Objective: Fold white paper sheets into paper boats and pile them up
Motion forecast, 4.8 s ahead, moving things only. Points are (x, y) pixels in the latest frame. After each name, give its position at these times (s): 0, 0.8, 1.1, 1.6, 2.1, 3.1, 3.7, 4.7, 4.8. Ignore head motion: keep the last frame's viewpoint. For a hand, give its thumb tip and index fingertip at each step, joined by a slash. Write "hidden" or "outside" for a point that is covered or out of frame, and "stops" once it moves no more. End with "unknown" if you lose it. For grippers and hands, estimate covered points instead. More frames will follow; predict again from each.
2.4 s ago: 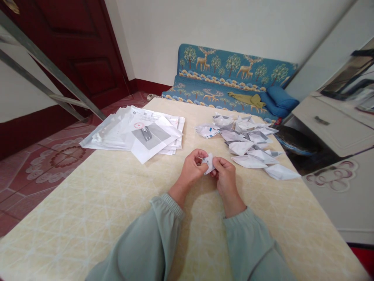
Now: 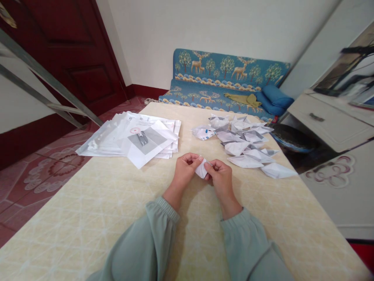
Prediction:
white paper folded into a boat: (202, 169) (207, 165) (207, 169) (203, 166) (209, 163) (201, 159) (201, 158) (203, 162) (204, 162)
left hand: (205, 159)/(201, 161) (206, 161)/(205, 167) (207, 158)/(204, 173) (199, 155)/(204, 160) (210, 170)/(213, 159) (203, 163)/(201, 153) (203, 165)/(202, 153) (200, 161)/(201, 159) (201, 161)/(202, 159)
right hand: (205, 162)/(206, 168) (214, 158)/(212, 170) (211, 160)/(210, 170) (209, 160)/(210, 157) (216, 158)/(215, 159) (206, 162)/(205, 159) stops

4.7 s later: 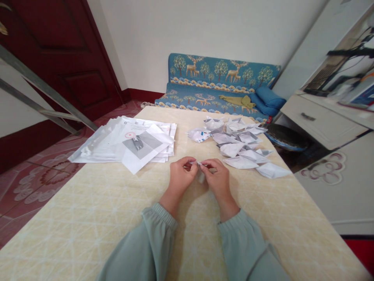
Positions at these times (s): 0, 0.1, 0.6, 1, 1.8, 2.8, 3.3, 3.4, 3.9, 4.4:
white paper folded into a boat: (199, 165) (199, 165) (200, 165) (200, 166) (200, 165) (199, 163) (195, 159) (193, 160) (190, 163) (201, 165)
left hand: (196, 163)/(197, 161) (197, 164)/(198, 162) (200, 168)/(203, 164) (198, 167)/(201, 164) (194, 162)/(195, 163) (190, 161)/(192, 159) (189, 159)/(189, 153) (186, 158)/(187, 151) (190, 158)/(188, 155) (201, 165)/(202, 159)

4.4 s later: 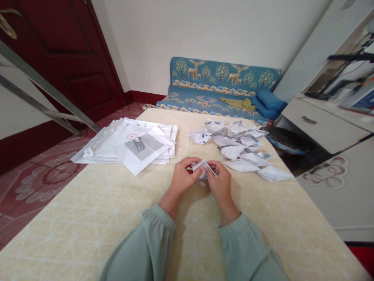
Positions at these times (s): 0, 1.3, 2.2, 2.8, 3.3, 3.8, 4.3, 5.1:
white paper folded into a boat: (202, 167) (208, 170) (199, 169) (196, 171) (197, 169) (197, 169) (196, 171) (195, 164)
left hand: (202, 167)/(203, 161) (206, 177)/(203, 176) (191, 174)/(191, 176) (195, 172)/(192, 174) (194, 173)/(193, 161) (192, 172)/(196, 161) (194, 172)/(195, 171) (195, 166)/(194, 168)
right hand: (207, 168)/(206, 164) (214, 162)/(213, 168) (204, 176)/(206, 156) (198, 170)/(197, 172) (199, 169)/(202, 162) (200, 173)/(200, 168) (198, 171)/(197, 172) (197, 169)/(199, 168)

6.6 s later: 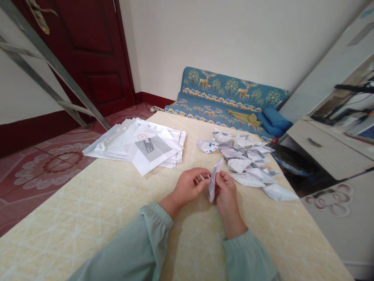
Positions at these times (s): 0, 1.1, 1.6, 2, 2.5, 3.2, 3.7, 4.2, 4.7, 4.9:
white paper folded into a boat: (214, 180) (210, 183) (207, 186) (198, 166) (201, 168) (198, 165) (198, 167) (200, 168) (198, 173) (199, 172)
left hand: (209, 181)/(211, 176) (207, 188)/(206, 189) (206, 195)/(206, 193) (200, 173)/(198, 173) (199, 174)/(199, 178) (200, 177)/(200, 181) (201, 180)/(201, 181) (205, 176)/(204, 173) (202, 174)/(199, 174) (203, 172)/(200, 171)
right hand: (216, 174)/(217, 175) (212, 177)/(215, 179) (206, 177)/(209, 180) (208, 176)/(211, 173) (206, 176)/(206, 175) (207, 177)/(206, 174) (207, 175)/(208, 174) (207, 178)/(209, 181) (206, 178)/(205, 175) (202, 178)/(208, 170)

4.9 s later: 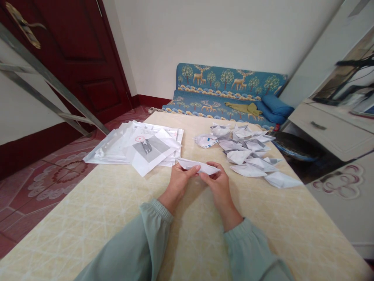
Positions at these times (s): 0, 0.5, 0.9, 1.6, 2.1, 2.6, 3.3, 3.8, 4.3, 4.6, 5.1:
white paper folded into a boat: (198, 167) (205, 166) (208, 173) (200, 169) (193, 171) (196, 163) (195, 166) (200, 168) (195, 175) (193, 176) (201, 166)
left hand: (201, 167)/(198, 166) (204, 168)/(201, 169) (207, 172)/(202, 176) (193, 162)/(191, 169) (186, 158)/(184, 166) (205, 172)/(201, 175) (202, 168)/(197, 171) (201, 167)/(197, 167) (189, 157)/(182, 169) (184, 155)/(180, 169) (203, 168)/(197, 179)
right hand: (201, 173)/(207, 164) (209, 168)/(209, 172) (217, 167)/(217, 176) (210, 169)/(212, 165) (200, 177)/(202, 176) (202, 174)/(206, 175) (199, 174)/(202, 173) (202, 174)/(204, 174) (200, 178)/(202, 182) (200, 178)/(201, 186) (206, 171)/(206, 180)

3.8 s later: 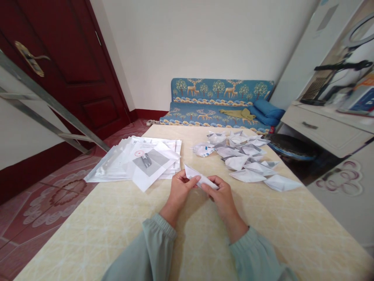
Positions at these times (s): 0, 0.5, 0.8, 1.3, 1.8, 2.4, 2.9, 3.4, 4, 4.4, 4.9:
white paper folded into a boat: (200, 178) (195, 185) (194, 187) (200, 176) (198, 174) (204, 176) (206, 178) (207, 176) (200, 176) (198, 175) (200, 178)
left hand: (201, 177)/(197, 177) (188, 168)/(182, 181) (183, 166)/(180, 181) (202, 178)/(198, 190) (199, 175)/(197, 186) (205, 182)/(203, 188) (206, 183)/(204, 191) (205, 181)/(200, 190) (187, 169)/(188, 185) (204, 179)/(200, 181) (198, 176)/(195, 179)
right hand: (202, 184)/(204, 183) (201, 189)/(203, 193) (200, 189)/(202, 197) (206, 180)/(207, 190) (209, 181)/(208, 184) (204, 181)/(206, 182) (211, 177)/(211, 189) (219, 174)/(214, 187) (211, 178)/(213, 187) (205, 180)/(208, 183) (204, 182)/(210, 189)

